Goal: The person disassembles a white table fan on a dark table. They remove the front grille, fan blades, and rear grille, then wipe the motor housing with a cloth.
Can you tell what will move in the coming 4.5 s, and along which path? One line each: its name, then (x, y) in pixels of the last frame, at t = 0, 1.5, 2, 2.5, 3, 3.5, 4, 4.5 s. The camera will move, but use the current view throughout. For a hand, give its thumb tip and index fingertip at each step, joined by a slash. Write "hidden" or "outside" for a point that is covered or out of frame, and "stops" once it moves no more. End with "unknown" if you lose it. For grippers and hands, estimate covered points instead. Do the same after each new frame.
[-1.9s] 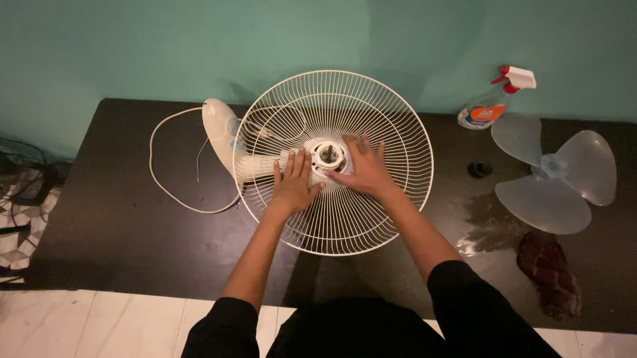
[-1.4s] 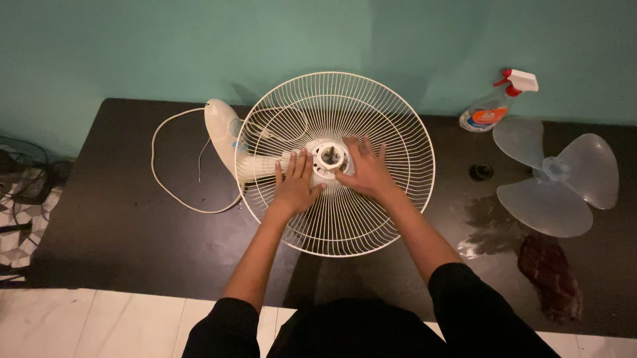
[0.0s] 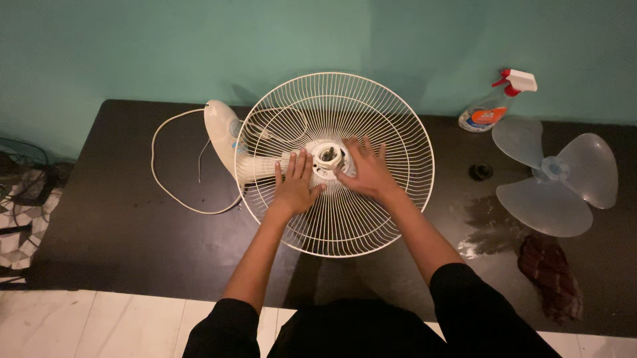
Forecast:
white plastic ring nut: (328, 155) (331, 152) (336, 151) (344, 157) (386, 190) (464, 210) (472, 211) (458, 190)
left hand: (324, 185)/(308, 154) (324, 187)/(306, 155) (335, 191)/(312, 156) (337, 189)/(318, 155) (375, 212)/(370, 179) (463, 229)/(464, 198) (488, 221)/(477, 203) (475, 199)/(467, 184)
right hand: (336, 174)/(346, 139) (329, 171)/(339, 140) (335, 170)/(347, 137) (340, 178)/(355, 143) (383, 214)/(401, 177) (472, 228)/(486, 196) (482, 223)/(481, 209) (474, 206)/(470, 185)

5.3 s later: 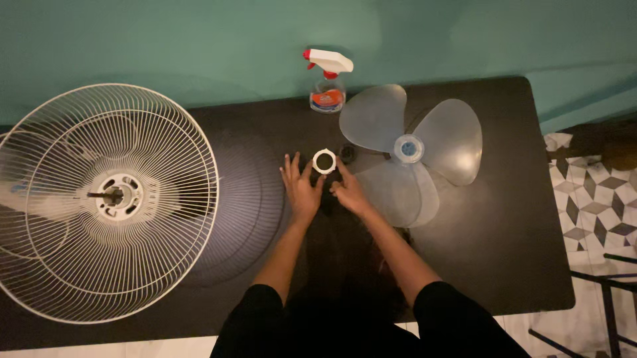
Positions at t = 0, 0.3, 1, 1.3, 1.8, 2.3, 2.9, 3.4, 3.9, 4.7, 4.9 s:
white wire fan grille: (104, 202) (104, 202) (104, 202) (104, 202) (104, 202) (104, 202) (104, 202) (104, 202) (104, 202) (117, 200) (116, 201)
left hand: (324, 177)/(311, 160) (325, 175)/(312, 155) (332, 191)/(322, 163) (331, 192)/(321, 166) (330, 194)/(320, 166) (329, 195)/(319, 165) (316, 212)/(303, 180) (265, 243)/(254, 207) (139, 243)/(113, 210) (126, 245)/(100, 203) (127, 246)/(100, 203)
right hand: (335, 184)/(336, 156) (335, 181)/(338, 153) (351, 177)/(352, 160) (345, 176)/(353, 166) (349, 158)/(353, 156) (355, 164)/(358, 163) (328, 187)/(329, 176) (267, 190)/(264, 178) (192, 208)/(199, 179) (217, 201)/(238, 170) (210, 211)/(227, 180)

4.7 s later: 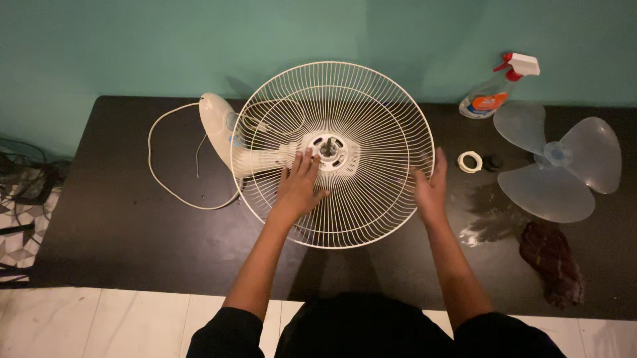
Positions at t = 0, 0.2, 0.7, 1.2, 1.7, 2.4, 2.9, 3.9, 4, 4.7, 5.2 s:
white wire fan grille: (331, 154) (331, 155) (330, 154) (329, 154) (331, 153) (330, 151) (334, 144) (445, 179) (454, 195) (450, 222) (444, 224)
left hand: (327, 193)/(315, 155) (327, 194)/(314, 155) (326, 194)/(314, 155) (327, 192)/(315, 155) (326, 192)/(314, 154) (326, 193)/(314, 154) (313, 179)/(293, 139) (363, 190)/(332, 161) (379, 204)/(354, 171) (386, 235)/(358, 220) (385, 242)/(355, 226)
right hand: (415, 168)/(439, 144) (415, 174)/(423, 153) (415, 177)/(446, 148) (419, 179)/(426, 147) (423, 174)/(431, 142) (422, 180)/(431, 148) (433, 181)/(445, 146) (543, 230)/(549, 211) (548, 254)/(551, 224) (537, 248)/(538, 232) (522, 249)/(529, 235)

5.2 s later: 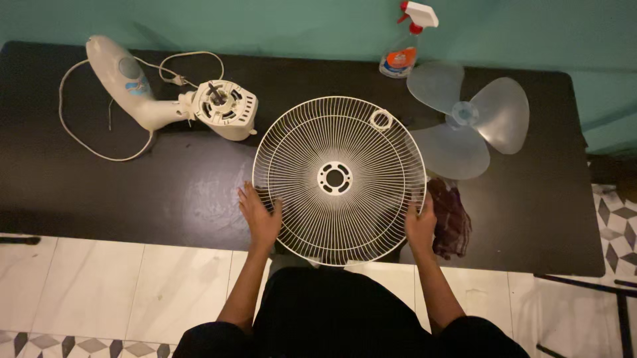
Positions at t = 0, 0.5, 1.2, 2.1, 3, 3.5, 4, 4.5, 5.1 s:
white wire fan grille: (338, 180) (330, 180) (330, 179) (347, 178) (339, 180) (339, 180) (332, 178) (338, 173) (358, 169)
white plastic ring nut: (381, 119) (381, 119) (381, 119) (401, 127) (419, 118) (350, 145) (457, 110) stops
black blade cap: (400, 121) (400, 121) (400, 121) (415, 125) (434, 125) (365, 147) (373, 143) stops
left hand: (280, 199)/(248, 183) (324, 204)/(316, 172) (324, 204)/(316, 174) (346, 196)/(320, 174) (341, 196)/(316, 172) (343, 204)/(321, 170) (342, 202)/(319, 168) (346, 198)/(325, 164) (360, 193)/(335, 161)
right hand: (412, 204)/(422, 191) (416, 205)/(417, 201) (398, 130)/(398, 122) (411, 136)/(408, 121) (419, 135)/(424, 126) (356, 157)/(354, 147) (402, 193)/(414, 170) (413, 195)/(429, 176) (486, 171)/(498, 167)

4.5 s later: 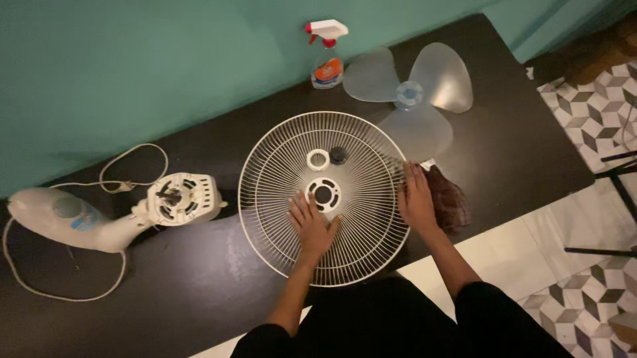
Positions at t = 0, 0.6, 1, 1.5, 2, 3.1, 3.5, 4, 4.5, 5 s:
white wire fan grille: (324, 198) (331, 190) (356, 172) (404, 143) (408, 138) (395, 109) (399, 120) stops
translucent three-blade fan propeller: (409, 94) (418, 92) (510, 69) (460, 116) (420, 122) (411, 104) stops
dark red cloth: (447, 200) (447, 200) (447, 200) (447, 200) hidden (408, 212) (397, 218) (401, 208) stops
left hand: (341, 215)/(307, 191) (352, 205)/(315, 184) (377, 188)/(340, 167) (400, 161)/(389, 132) (410, 186)/(394, 165) (382, 184)/(378, 155) (346, 214)/(336, 185) (324, 245)/(314, 220) (325, 249)/(316, 226) (305, 263)/(288, 245)
right hand: (402, 186)/(408, 163) (456, 134)/(465, 126) (531, 136)/(543, 131) (504, 174)/(508, 168) (478, 173)/(479, 162) (391, 236)/(404, 231) (376, 235)/(393, 225) (368, 236)/(392, 210) (331, 232)/(335, 210) (312, 242)/(308, 221)

